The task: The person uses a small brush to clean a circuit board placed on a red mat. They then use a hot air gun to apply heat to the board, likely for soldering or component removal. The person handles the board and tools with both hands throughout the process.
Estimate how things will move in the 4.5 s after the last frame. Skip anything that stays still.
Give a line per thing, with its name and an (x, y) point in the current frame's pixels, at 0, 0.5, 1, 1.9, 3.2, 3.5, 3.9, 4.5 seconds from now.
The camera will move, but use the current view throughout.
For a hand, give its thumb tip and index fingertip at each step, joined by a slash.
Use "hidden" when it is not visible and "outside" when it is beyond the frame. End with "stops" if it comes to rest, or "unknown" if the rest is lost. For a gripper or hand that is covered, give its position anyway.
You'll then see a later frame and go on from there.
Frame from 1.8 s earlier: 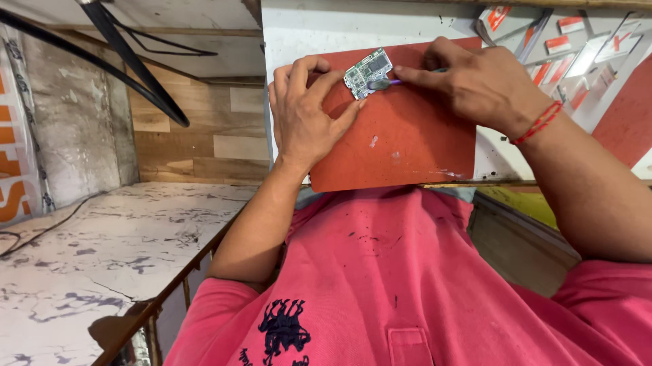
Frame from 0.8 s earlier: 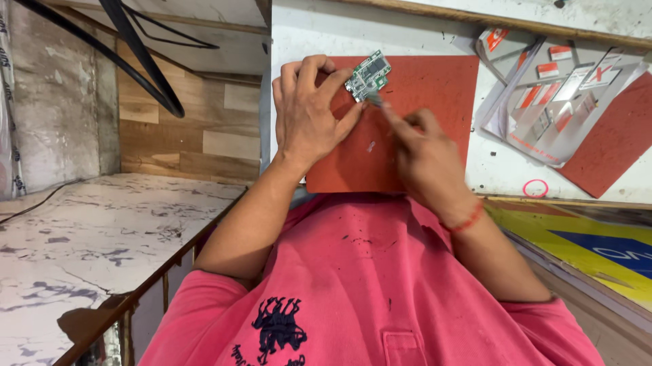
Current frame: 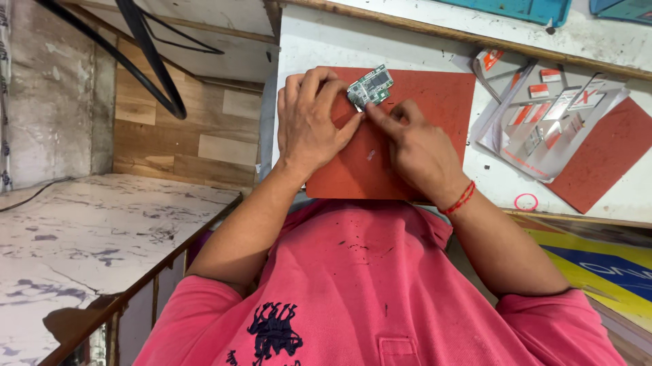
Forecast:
small green circuit board: (370, 86) (358, 88) (358, 88) hidden (359, 96) (361, 93) (359, 99) (364, 103)
purple toothbrush: (364, 103) (444, 72) (432, 69) (464, 91) stops
black hot air gun with hose: hidden outside outside (354, 109) (281, 136) (271, 127) (277, 132) (276, 131)
left hand: (359, 119)/(343, 90) (318, 82)/(288, 40) outside (339, 134)/(320, 119) (301, 109)/(305, 101) (299, 109)/(303, 101) (301, 110)/(307, 103) (309, 109)/(311, 102)
right hand: (398, 136)/(371, 107) (436, 108)/(441, 79) (425, 116)/(428, 97) (373, 110)/(400, 93) (382, 104)/(368, 65) (380, 105)/(372, 65) (381, 108)/(367, 66) (387, 105)/(376, 74)

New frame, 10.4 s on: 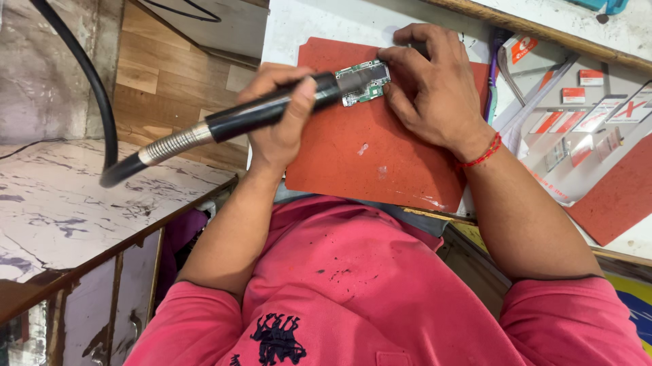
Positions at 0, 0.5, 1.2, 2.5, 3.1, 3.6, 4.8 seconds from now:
small green circuit board: (363, 83) (367, 65) (364, 68) (360, 72) (366, 70) stops
right hand: (390, 87)/(387, 59) (393, 85)/(399, 56) (397, 80)/(391, 51) (394, 79)/(389, 52) (393, 78)/(392, 48) stops

